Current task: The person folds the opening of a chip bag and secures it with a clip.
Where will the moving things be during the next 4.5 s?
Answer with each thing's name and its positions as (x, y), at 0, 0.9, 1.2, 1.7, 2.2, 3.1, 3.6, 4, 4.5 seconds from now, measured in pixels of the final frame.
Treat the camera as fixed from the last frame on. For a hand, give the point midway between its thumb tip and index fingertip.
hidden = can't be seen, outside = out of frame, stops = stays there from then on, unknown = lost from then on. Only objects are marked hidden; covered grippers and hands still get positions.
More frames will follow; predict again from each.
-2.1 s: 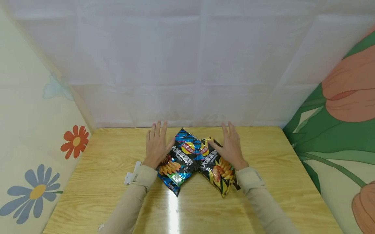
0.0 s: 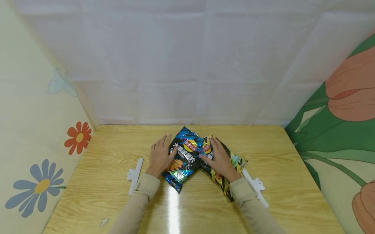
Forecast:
left hand: (179, 141) (178, 144) (178, 145) (179, 146) (178, 147) (178, 147) (176, 149) (175, 150) (173, 154)
right hand: (210, 147) (206, 151) (206, 151) (203, 154) stops

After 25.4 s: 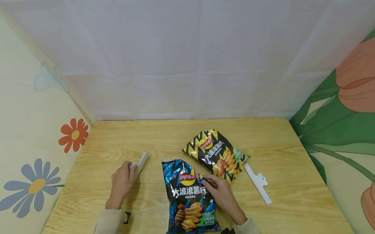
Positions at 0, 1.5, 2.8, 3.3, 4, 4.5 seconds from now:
white plastic bag clip: (139, 168) (144, 161) (161, 154) (168, 155) (175, 159) (176, 164)
left hand: (138, 166) (147, 158) (165, 151) (173, 151) (182, 153) (185, 159)

